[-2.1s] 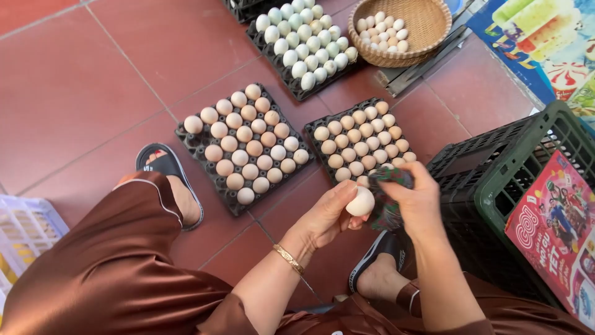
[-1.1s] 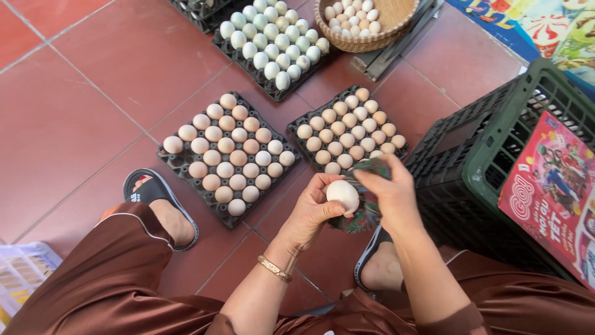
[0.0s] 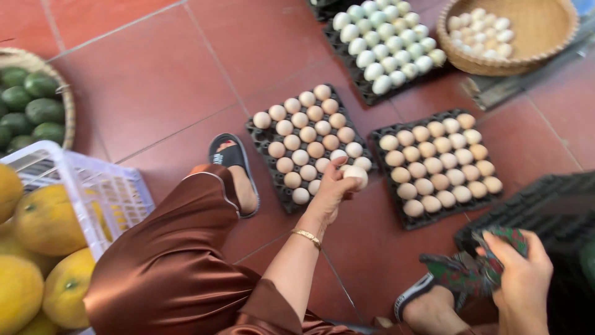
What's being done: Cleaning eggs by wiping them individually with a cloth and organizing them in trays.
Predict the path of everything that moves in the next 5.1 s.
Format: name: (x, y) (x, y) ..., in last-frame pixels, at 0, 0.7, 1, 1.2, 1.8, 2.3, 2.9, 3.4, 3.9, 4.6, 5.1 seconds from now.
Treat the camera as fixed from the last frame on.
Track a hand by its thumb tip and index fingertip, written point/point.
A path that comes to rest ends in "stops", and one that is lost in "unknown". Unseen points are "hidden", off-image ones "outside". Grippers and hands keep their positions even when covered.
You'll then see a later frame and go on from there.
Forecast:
dark green patterned cloth: (474, 265) (426, 240) (422, 240) (417, 237) (419, 244) (439, 243) (416, 204) (428, 212) (417, 215) (429, 213) (418, 212)
cream egg: (355, 177) (271, 133) stops
light tan egg: (292, 180) (292, 180) (292, 180) (292, 180) (294, 178) (354, 169) (390, 205) (399, 211) (396, 211) (407, 215) (398, 212)
left hand: (357, 180)/(347, 159) (272, 135)/(266, 133) (261, 129)/(257, 140) (258, 158)/(260, 167) (302, 176)/(289, 178) (343, 160)/(356, 144) (389, 186)/(395, 201) (398, 189)/(397, 207) (398, 190)/(399, 208) (410, 189)/(410, 204) (402, 183)/(403, 201)
right hand: (486, 233)/(502, 237) (420, 224)/(432, 228) (417, 221)/(428, 225) (411, 217)/(421, 217) (415, 224)/(420, 227) (456, 214)/(458, 219) (402, 198)/(418, 187) (416, 194)/(430, 189) (400, 212)/(417, 197) (414, 194)/(433, 187) (399, 203)/(418, 191)

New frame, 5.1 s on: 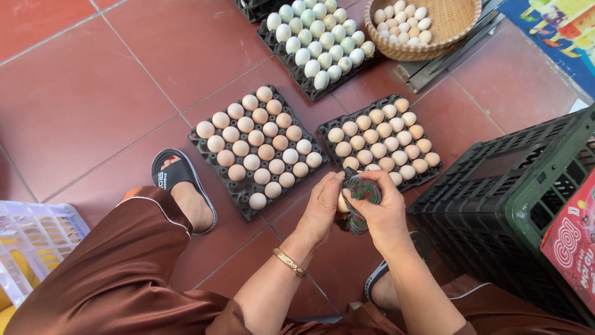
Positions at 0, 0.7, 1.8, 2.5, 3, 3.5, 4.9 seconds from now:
dark green patterned cloth: (361, 197) (351, 194) (390, 199) (363, 194) (364, 194) (371, 193) (355, 202)
light tan egg: (344, 200) hidden (347, 189) (348, 191) (347, 194) (349, 200) (347, 190)
right hand: (342, 191)/(358, 177) (333, 193)/(349, 177) (386, 181)/(405, 171) (349, 199)/(366, 180) (349, 197)/(365, 179) (357, 183)/(371, 173) (341, 206)/(355, 186)

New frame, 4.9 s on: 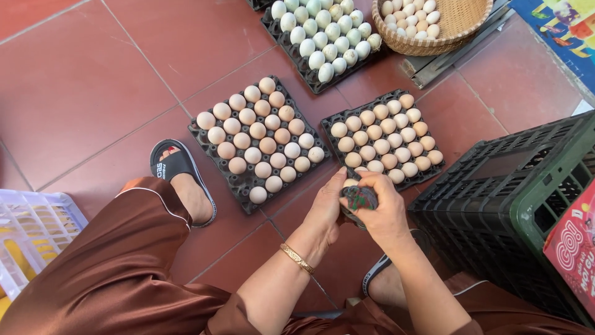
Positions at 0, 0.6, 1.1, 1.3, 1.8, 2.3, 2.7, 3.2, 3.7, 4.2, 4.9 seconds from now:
dark green patterned cloth: (359, 199) (378, 195) (368, 196) (382, 194) (389, 197) (398, 202) (394, 194) (404, 202) (407, 213) (384, 189) (373, 182)
light tan egg: (350, 187) (353, 195) (359, 198) (362, 199) (359, 195) (365, 193) (372, 195) (376, 191) (334, 180) (346, 191) (352, 195)
left hand: (347, 168)/(354, 180) (345, 167)/(353, 185) (350, 176)/(354, 192) (350, 174)/(362, 187) (346, 170)/(358, 186) (353, 178)/(360, 166) (384, 210)/(366, 151) (378, 204)/(359, 146) (324, 165)/(349, 159) (341, 171)/(347, 155) (348, 176)/(352, 161)
right hand: (344, 203)/(359, 183) (363, 180)/(378, 174) (353, 194)/(373, 180) (373, 177)/(386, 171) (387, 176)/(401, 173) (395, 181)/(414, 173) (384, 182)/(402, 173) (400, 183)/(422, 174) (411, 193)/(432, 187) (377, 176)/(391, 160) (357, 173)/(369, 161)

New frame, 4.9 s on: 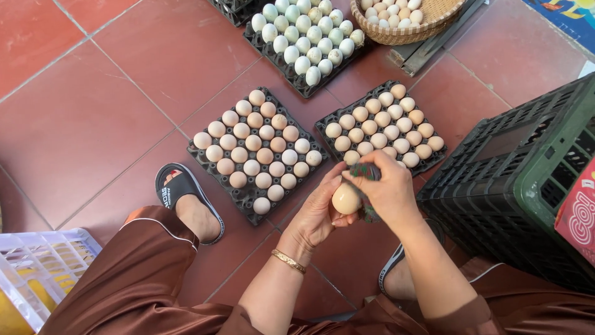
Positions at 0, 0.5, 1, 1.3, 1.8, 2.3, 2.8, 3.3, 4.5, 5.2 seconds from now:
dark green patterned cloth: (364, 183) (392, 198) (406, 212) (399, 212) (392, 211) (391, 212) (408, 176) (347, 227) (381, 201) (387, 206)
light tan egg: (347, 198) (352, 187) (333, 178) (295, 177) (224, 183) (255, 190) (243, 180) (246, 190) stops
brown egg: (265, 155) (265, 155) (265, 155) (265, 155) (265, 155) (265, 155) (265, 155) (267, 154) (360, 191) (362, 205)
left hand: (339, 181)/(343, 164) (358, 201)/(327, 146) (326, 186)/(316, 143) (281, 174)/(296, 160) (228, 180)/(216, 176) (260, 190)/(244, 185) (251, 181)/(236, 175) (268, 163)/(264, 150) (379, 215)/(364, 174) (384, 228)/(366, 187)
right hand: (348, 176)/(358, 163) (380, 186)/(400, 171) (399, 188)/(411, 182) (395, 186)/(408, 186) (389, 186)/(401, 185) (388, 187)/(399, 187) (472, 163)/(435, 132) (347, 202)/(337, 197) (368, 186)/(381, 176) (372, 192)/(387, 181)

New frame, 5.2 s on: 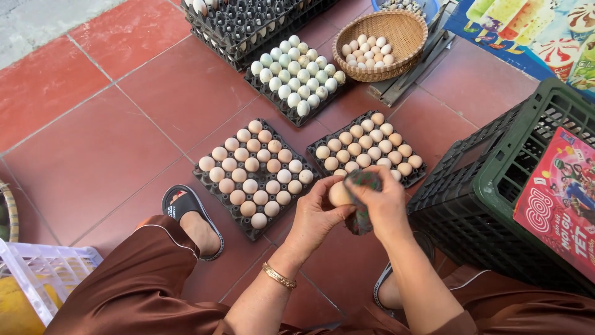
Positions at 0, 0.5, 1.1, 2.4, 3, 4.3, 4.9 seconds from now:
dark green patterned cloth: (362, 195) (352, 193) (364, 191) (391, 216) (390, 226) (370, 223) (393, 211)
brown egg: (340, 194) (333, 190) (343, 192) (339, 186) (253, 183) (262, 177) (262, 177)
white speckled egg: (306, 176) (306, 176) (306, 176) (306, 176) (306, 176) (310, 178) (348, 166)
left hand: (359, 211)/(343, 180) (356, 203)/(341, 174) (359, 210)/(344, 179) (345, 204)/(332, 171) (265, 181)/(251, 180) (313, 186)/(307, 177) (355, 175)/(345, 157)
right hand: (348, 184)/(361, 175) (335, 189)/(355, 173) (352, 176)/(366, 170) (386, 196)/(396, 187) (393, 200)/(395, 201) (378, 213)/(377, 202) (398, 200)/(404, 180)

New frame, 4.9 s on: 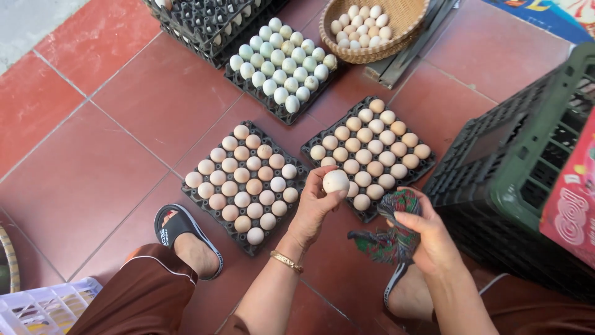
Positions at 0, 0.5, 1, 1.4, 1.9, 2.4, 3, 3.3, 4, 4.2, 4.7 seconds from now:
dark green patterned cloth: (390, 230) (384, 253) (380, 255) (372, 247) (366, 250) (368, 242) (368, 238) (368, 239) (363, 245) (366, 246) (369, 251)
white speckled egg: (336, 182) (377, 281) (358, 304) (339, 297) (333, 283) (334, 278) (329, 278) (330, 279) (325, 275) (328, 281) (326, 285)
left hand: (345, 194)/(332, 170) (380, 265)/(366, 221) (374, 278)/(356, 233) (368, 275)/(353, 231) (362, 266)/(348, 226) (360, 262)/(349, 226) (358, 261)/(347, 225) (359, 262)/(348, 227) (364, 265)/(348, 227) stops
right hand: (395, 219)/(402, 192) (370, 240)/(378, 226) (365, 238)/(376, 230) (358, 226)/(368, 223) (349, 234)/(361, 223) (345, 224)/(360, 215) (347, 222)/(361, 214) (347, 223)/(360, 214) (346, 247)/(359, 225) (351, 236)/(362, 224) (351, 254)/(365, 235)

